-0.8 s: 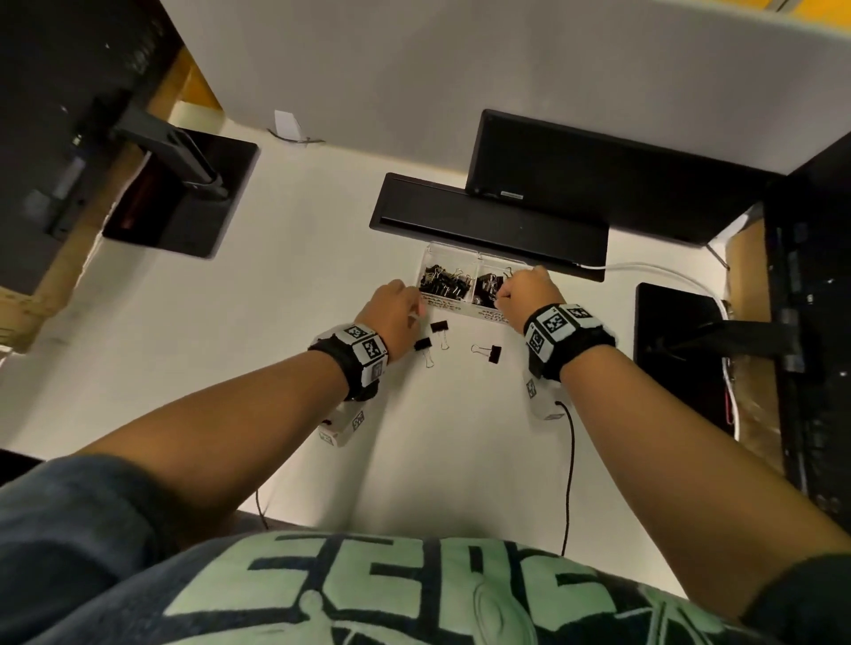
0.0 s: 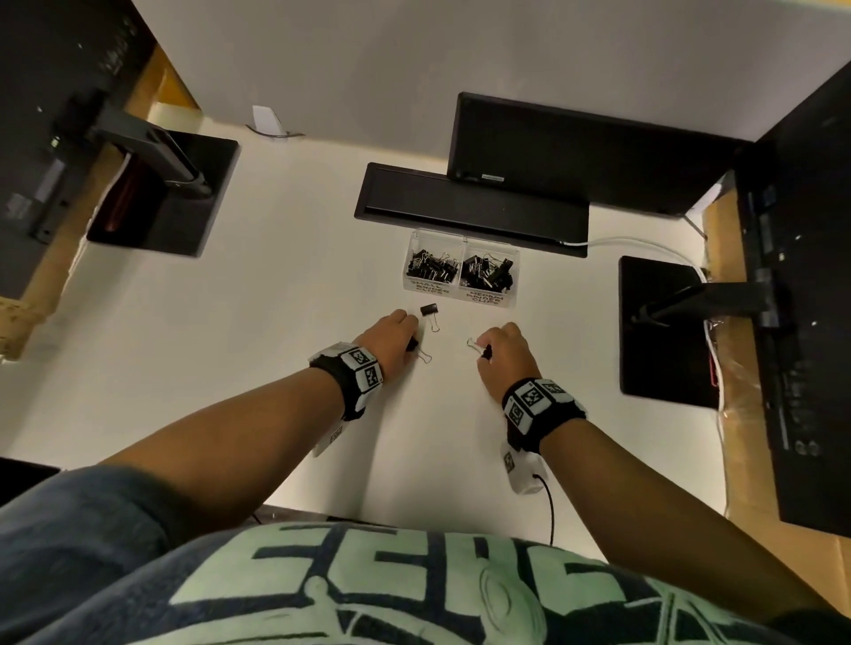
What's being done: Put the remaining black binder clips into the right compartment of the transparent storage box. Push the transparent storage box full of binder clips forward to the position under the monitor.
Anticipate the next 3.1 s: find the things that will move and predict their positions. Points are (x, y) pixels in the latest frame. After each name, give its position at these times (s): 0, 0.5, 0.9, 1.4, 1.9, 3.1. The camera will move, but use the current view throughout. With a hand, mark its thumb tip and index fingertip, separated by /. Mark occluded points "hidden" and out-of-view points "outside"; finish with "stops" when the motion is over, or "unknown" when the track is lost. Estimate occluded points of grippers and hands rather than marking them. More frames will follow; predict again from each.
black binder clip: (483, 350) (503, 274) hidden hidden hidden hidden
black binder clip: (415, 347) (425, 308) (477, 255) hidden hidden hidden
black binder clip: (429, 313) (429, 313) (429, 313) (441, 322) (452, 331) hidden
left hand: (411, 346)/(410, 332) (426, 312)/(427, 307) (463, 256)/(481, 249) (449, 256)/(464, 255) (415, 261)/(410, 251) (407, 244)/(428, 222)
right hand: (491, 355)/(480, 342) (512, 273)/(499, 270) (507, 283)/(493, 279) (440, 333)/(423, 307) (450, 327)/(444, 321) (528, 240)/(514, 231)

